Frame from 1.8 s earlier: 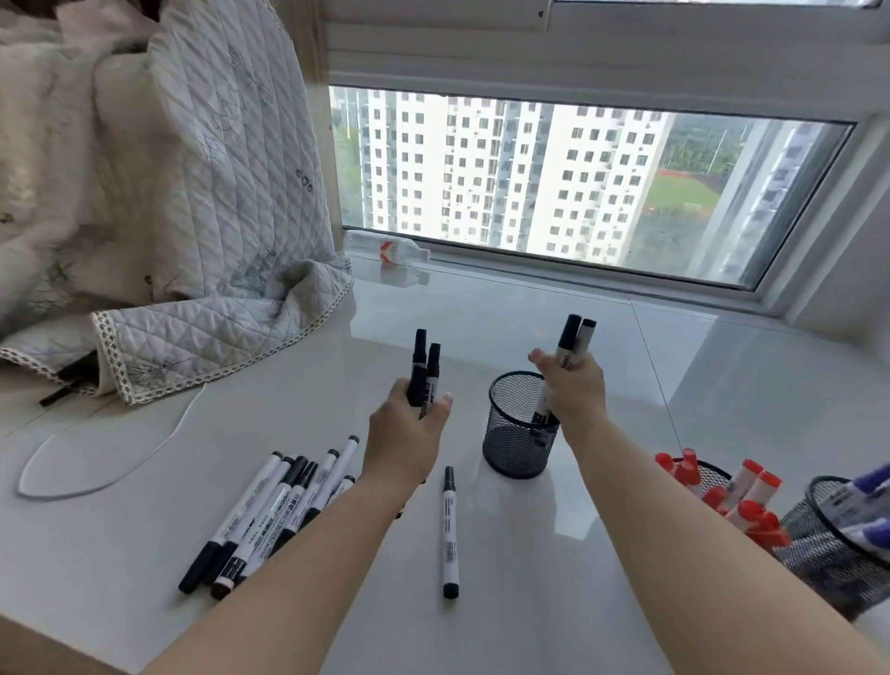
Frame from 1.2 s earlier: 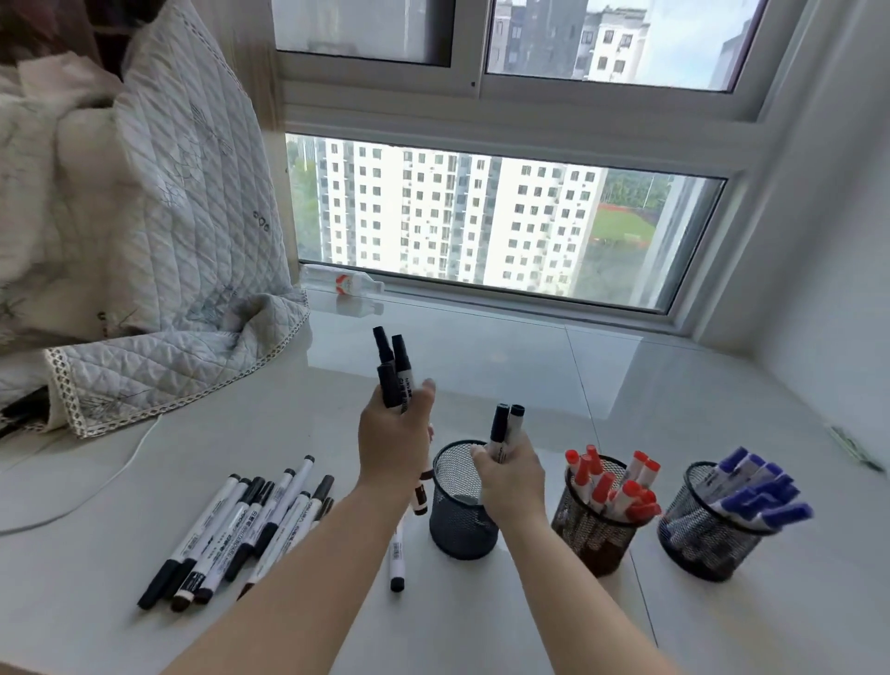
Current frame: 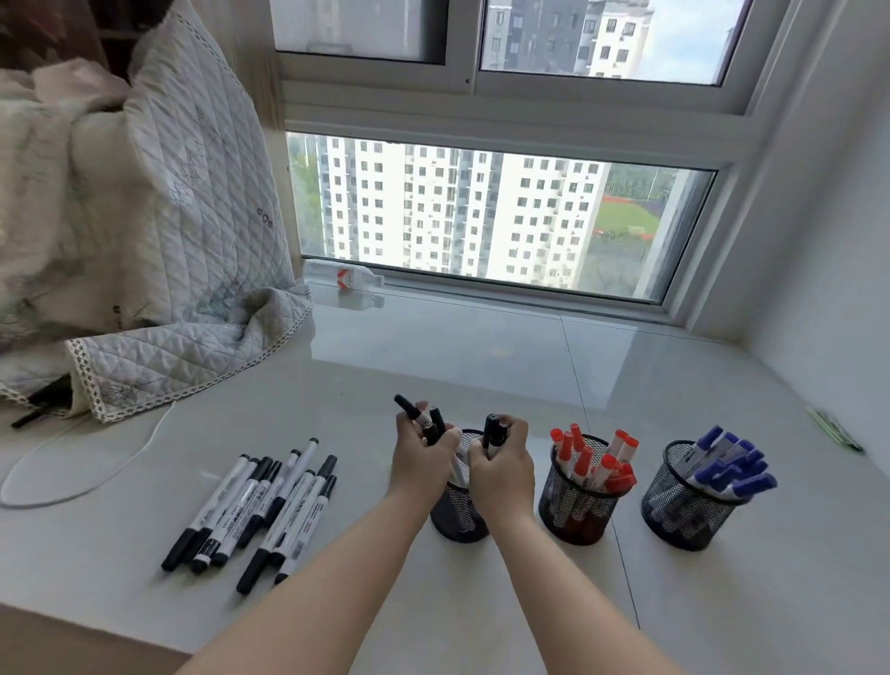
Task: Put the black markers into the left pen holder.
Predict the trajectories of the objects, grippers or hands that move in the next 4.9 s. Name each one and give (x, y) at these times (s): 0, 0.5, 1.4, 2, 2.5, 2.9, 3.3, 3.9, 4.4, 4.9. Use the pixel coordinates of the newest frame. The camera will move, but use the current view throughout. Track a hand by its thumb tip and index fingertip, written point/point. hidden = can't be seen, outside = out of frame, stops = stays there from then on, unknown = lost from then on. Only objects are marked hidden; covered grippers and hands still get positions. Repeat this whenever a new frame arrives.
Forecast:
bunch of black markers: (439, 445) (456, 463) (456, 463) (456, 463) hidden hidden hidden hidden hidden hidden
bunch of black markers: (284, 511) (284, 511) (303, 498) (322, 496) (333, 471) (387, 400) (420, 402) (415, 426) (444, 442) (449, 444)
pair of black markers: hidden hidden (350, 527) (388, 516) (508, 413) (522, 420) (507, 444) (516, 445) (502, 457) (502, 458)
left hand: (454, 428)/(433, 406) (293, 475)/(291, 461) (329, 481)/(292, 477) (321, 499)/(305, 495) (341, 484)/(332, 483) (420, 385)/(407, 409) (445, 386)/(439, 409) (440, 407)/(442, 427) (466, 433)/(456, 452) (459, 408)/(423, 367)
right hand: (476, 439)/(490, 423) (365, 519)/(358, 491) (336, 513)/(365, 482) (390, 515)/(397, 512) (479, 386)/(479, 435) (506, 395)/(489, 412) (486, 433)/(486, 436) (504, 418)/(509, 402) (495, 431)/(491, 417) (492, 438)/(489, 416)

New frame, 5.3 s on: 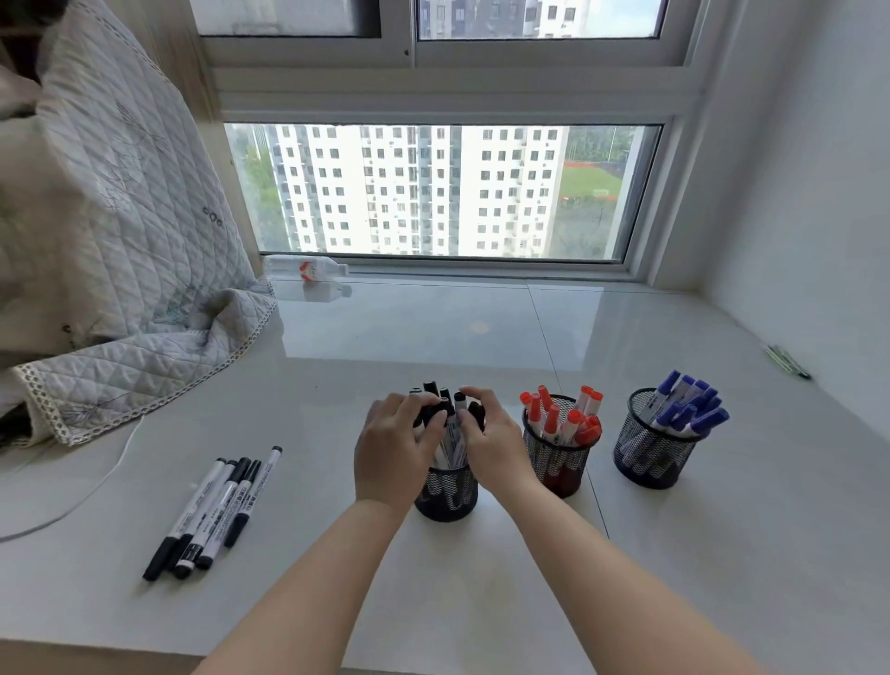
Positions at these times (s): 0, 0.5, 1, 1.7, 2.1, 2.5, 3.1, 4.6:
bunch of black markers: (188, 519) (188, 519) (188, 519) (183, 494) (185, 501) (161, 504) (277, 475) (381, 405)
bunch of black markers: (227, 514) (227, 514) (227, 514) (253, 495) (248, 504) (264, 495) (412, 498) (453, 419)
left hand: (441, 415)/(435, 403) (344, 443)/(336, 408) (216, 485)/(186, 486) (223, 483)/(195, 488) (224, 490)/(202, 513) (196, 499)/(189, 526) (316, 464)/(329, 471) (394, 380)/(412, 378)
right hand: (460, 406)/(456, 388) (398, 401)/(401, 379) (262, 498)/(274, 480) (238, 474)/(268, 468) (232, 486)/(257, 489) (256, 503)/(274, 486) (382, 477)/(394, 479) (447, 400)/(444, 369)

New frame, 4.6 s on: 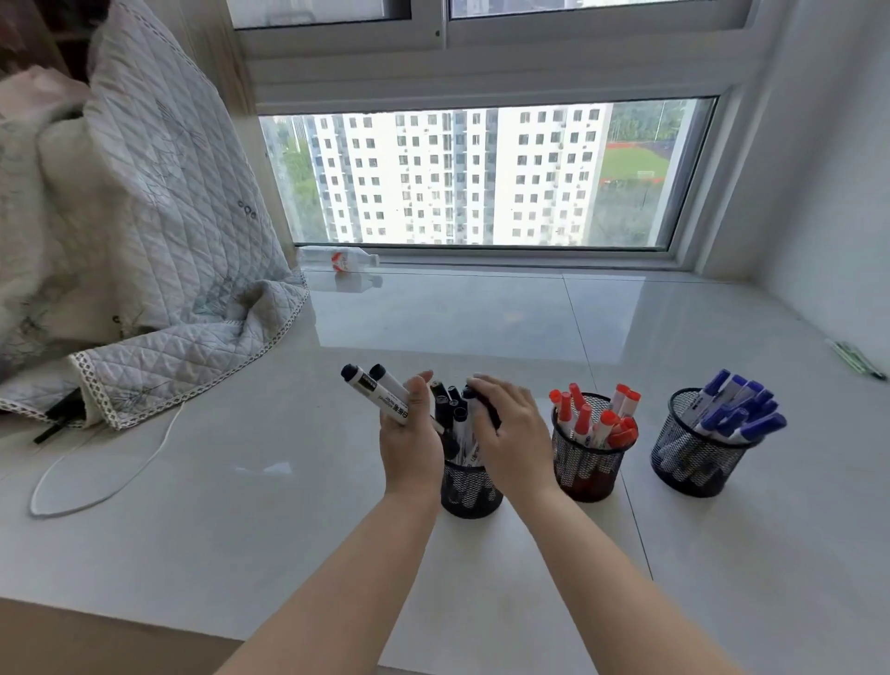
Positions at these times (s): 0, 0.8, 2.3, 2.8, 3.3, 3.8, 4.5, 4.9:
bunch of black markers: (399, 404) (459, 419) hidden hidden hidden hidden hidden hidden
black marker: hidden hidden (459, 477) (393, 414) (378, 409) (406, 435) (426, 466) (449, 453)
black marker: hidden hidden (500, 452) (558, 329) (583, 378) (522, 443) (516, 468) hidden
left hand: (417, 375)/(435, 373) (438, 362)/(445, 356) (470, 456)/(451, 480) (356, 416)/(353, 422) (390, 432)/(402, 420) (438, 450)/(445, 457) (451, 461)/(460, 479) (449, 446)/(417, 399)
right hand: (472, 396)/(469, 365) (484, 410)/(487, 380) (497, 418)/(497, 406) (621, 351)/(606, 346) (530, 404)/(541, 390) (506, 427)/(504, 380) (487, 485)/(489, 456) (486, 471)/(487, 455)

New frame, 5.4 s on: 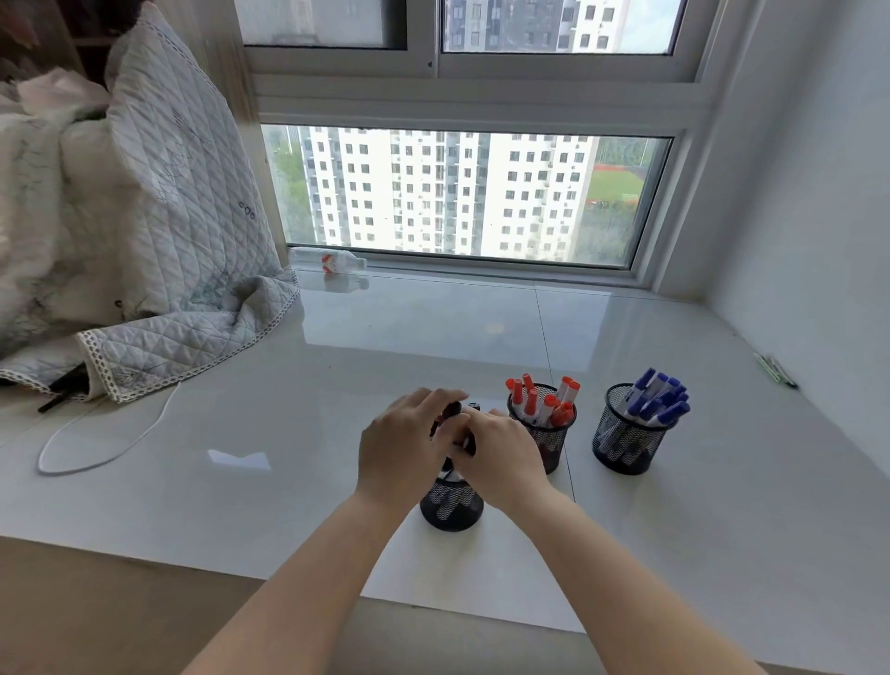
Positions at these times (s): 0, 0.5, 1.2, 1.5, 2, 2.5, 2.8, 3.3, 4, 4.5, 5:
black marker: hidden (428, 447) (441, 447) (404, 394) (360, 372) (354, 395) (368, 423) (397, 426) (416, 435) (428, 449) hidden
black marker: hidden (457, 448) (505, 389) (534, 339) (523, 367) (473, 406) (459, 422) (466, 432) hidden hidden hidden
black marker: hidden hidden hidden hidden hidden hidden hidden hidden (482, 443) (483, 449) (508, 422)
left hand: (464, 412)/(463, 390) (429, 434)/(435, 417) (448, 428)/(432, 425) (368, 356)/(360, 374) (389, 393)/(386, 378) (380, 405)/(388, 410) (395, 432)/(377, 427) (415, 430)/(406, 434) (418, 418)/(405, 391) (425, 438)/(429, 427) (422, 430)/(426, 422)
right hand: (456, 432)/(453, 429) (449, 435)/(443, 420) (526, 356)/(528, 365) (561, 363)/(557, 362) (486, 378)/(487, 378) (465, 404)/(474, 359) (456, 404)/(447, 378) (471, 406)/(457, 413) (487, 430)/(485, 422) (482, 439)/(482, 430) (521, 386)/(523, 390)

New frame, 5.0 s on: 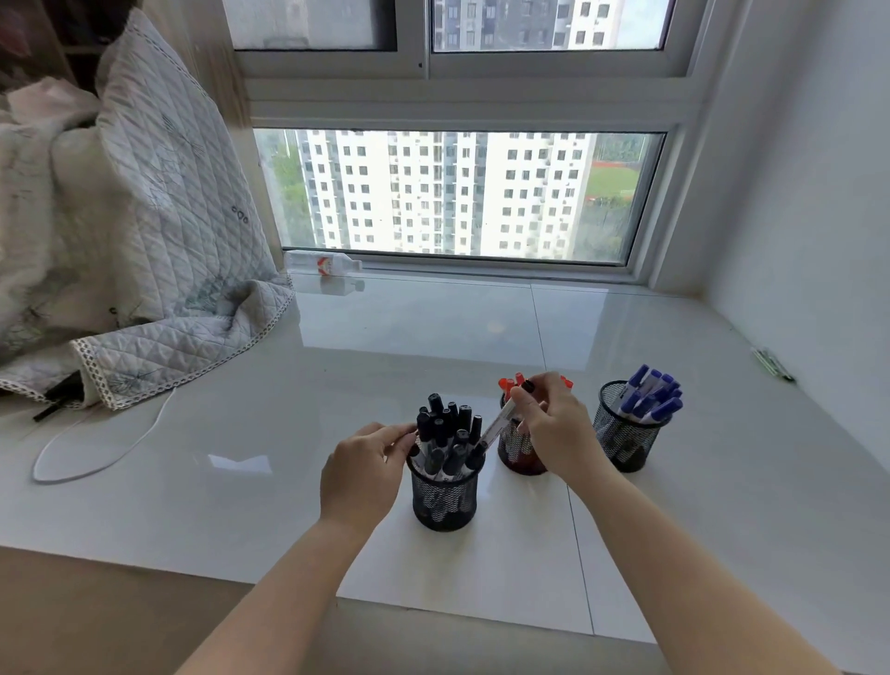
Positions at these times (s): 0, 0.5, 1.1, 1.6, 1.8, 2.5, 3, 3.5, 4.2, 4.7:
black marker: (499, 422) (526, 398) (535, 362) (538, 372) (536, 374) (492, 403) (471, 434) (459, 446) (461, 451) hidden
black marker: hidden hidden hidden (459, 432) (452, 400) (332, 349) (325, 386) (353, 419) (379, 423) (394, 427)
left hand: (413, 432)/(418, 424) (401, 421)/(410, 412) (479, 392)/(485, 382) (474, 404)/(475, 403) (453, 364)/(454, 365) (342, 375)/(344, 377) (354, 406)/(357, 407) (385, 428)/(383, 434) (395, 422)/(386, 422) (401, 408)/(384, 376)
right hand: (511, 385)/(514, 390) (566, 370)/(563, 378) (525, 394)/(522, 383) (529, 404)/(525, 392) (515, 409)/(514, 395) (471, 417)/(471, 418) (477, 406)/(476, 385) (465, 433)/(448, 429) (469, 447)/(453, 425) (464, 463)/(452, 410)

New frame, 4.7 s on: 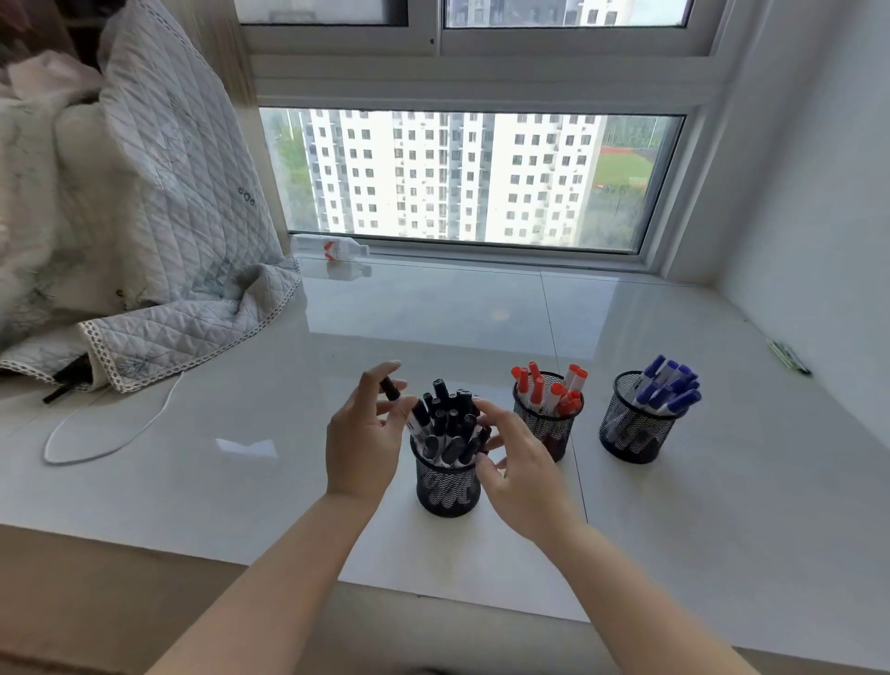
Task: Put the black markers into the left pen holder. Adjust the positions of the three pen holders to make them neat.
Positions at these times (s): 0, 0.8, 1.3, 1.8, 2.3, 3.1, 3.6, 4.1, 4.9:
mesh pen holder for black markers: (448, 476) (450, 467) (429, 436) (410, 411) (419, 424) stops
mesh pen holder with red markers: (547, 419) (547, 419) (543, 416) (543, 427) (539, 488) (535, 511) stops
red marker: hidden hidden hidden hidden (501, 457) (501, 457) (497, 444) (452, 364) (475, 393)
red marker: hidden hidden hidden hidden (572, 456) (572, 456) (575, 456) (608, 370) (630, 412)
left hand: (415, 396)/(397, 364) (476, 485)/(414, 415) (448, 452)/(409, 420) (425, 427)/(384, 398) (411, 475)/(376, 451) (498, 440)/(507, 439) (492, 415)/(489, 425) (412, 384)/(425, 391) (491, 407)/(503, 420)
right hand: (477, 453)/(467, 399) (545, 437)/(575, 413) (510, 425)/(553, 400) (512, 443)/(559, 417) (499, 504)/(550, 468) (588, 453)/(583, 460) (564, 438)/(576, 441) (654, 384)/(646, 386) (589, 424)/(585, 424)

